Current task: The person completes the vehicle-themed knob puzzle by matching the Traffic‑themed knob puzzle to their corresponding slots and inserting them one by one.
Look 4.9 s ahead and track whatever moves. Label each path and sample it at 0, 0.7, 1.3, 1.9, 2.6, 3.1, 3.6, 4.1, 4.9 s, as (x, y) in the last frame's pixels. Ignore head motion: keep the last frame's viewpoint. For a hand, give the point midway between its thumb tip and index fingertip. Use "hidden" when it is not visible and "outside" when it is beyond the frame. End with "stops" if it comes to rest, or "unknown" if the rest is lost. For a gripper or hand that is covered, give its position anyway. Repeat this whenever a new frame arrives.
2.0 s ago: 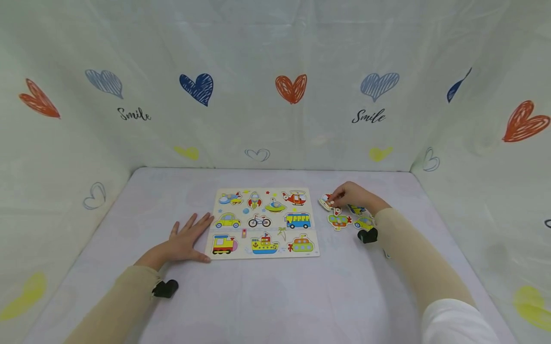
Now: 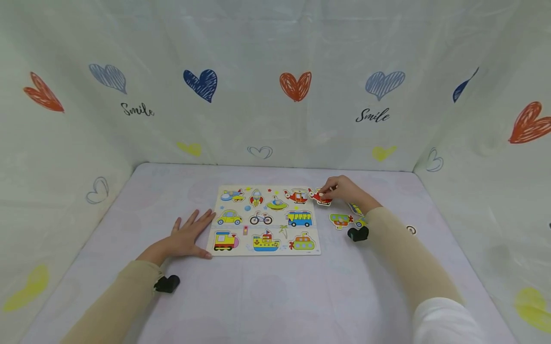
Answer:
red helicopter puzzle piece: (321, 198) (297, 197) stops
right hand: (318, 197) (294, 193) (293, 195) (293, 197) (301, 196) (323, 198) (349, 209) (364, 222) (369, 225)

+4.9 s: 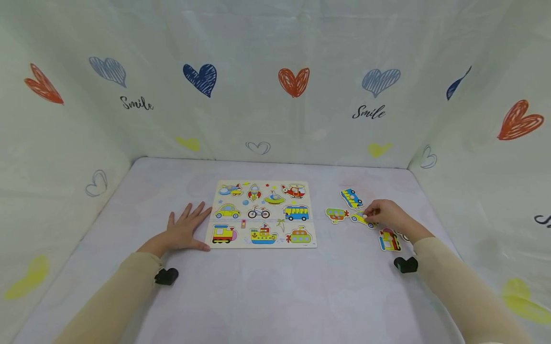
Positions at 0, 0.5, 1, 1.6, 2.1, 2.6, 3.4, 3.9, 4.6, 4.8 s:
yellow car puzzle piece: (362, 219) (359, 213) (335, 209) (300, 209) (273, 207) (245, 211) (227, 211) stops
right hand: (364, 219) (361, 213) (336, 208) (299, 207) (270, 208) (244, 210) (223, 210) stops

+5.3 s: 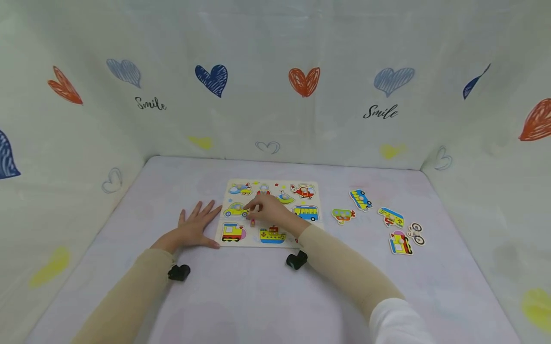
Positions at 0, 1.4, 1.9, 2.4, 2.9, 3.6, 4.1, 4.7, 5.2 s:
bicycle puzzle piece: (416, 233) (416, 233) (416, 233) (416, 233) (416, 232) (416, 232) (415, 231) (392, 226) (368, 226)
right hand: (241, 215) (348, 221) (392, 224) (415, 230) (417, 234) (418, 235) (417, 232) (390, 227) (365, 227)

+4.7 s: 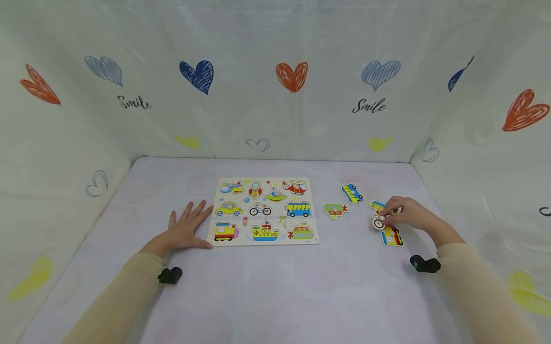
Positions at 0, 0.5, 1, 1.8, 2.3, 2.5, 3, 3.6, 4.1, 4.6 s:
bicycle puzzle piece: (382, 220) (359, 220) (336, 220) (299, 212) (283, 210) (275, 209) (264, 204) (260, 208) stops
right hand: (381, 221) (356, 222) (333, 221) (296, 214) (278, 211) (271, 210) (260, 205) (254, 208) stops

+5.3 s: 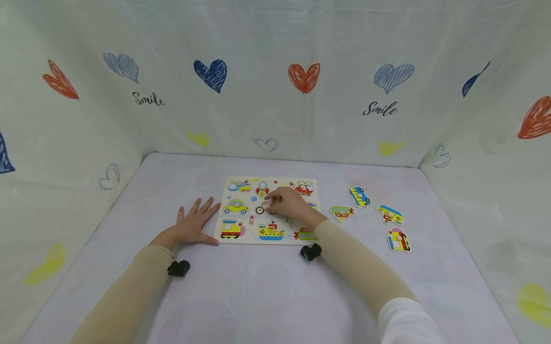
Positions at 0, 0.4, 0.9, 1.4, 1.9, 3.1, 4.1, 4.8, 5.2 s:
blue and yellow bus puzzle piece: (360, 197) (360, 197) (360, 197) (360, 197) (360, 197) (359, 196) (359, 198) (353, 201) (340, 202)
right hand: (262, 206) (279, 196) (305, 200) (329, 199) (351, 198) (359, 197) (360, 199) (354, 202) (340, 203)

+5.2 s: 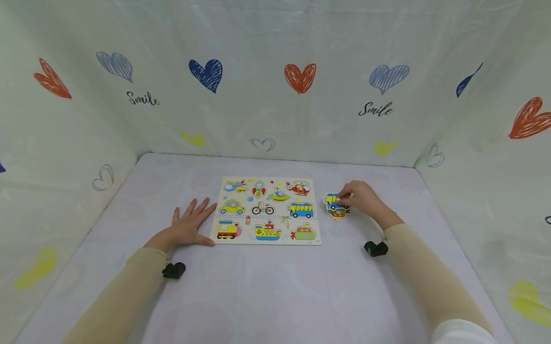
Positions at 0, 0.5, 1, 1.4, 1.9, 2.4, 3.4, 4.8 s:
blue and yellow bus puzzle piece: (336, 202) (317, 205) (304, 208) stops
right hand: (336, 203) (316, 206) (303, 211) (301, 212) (298, 212) (297, 212) (314, 210) (376, 227)

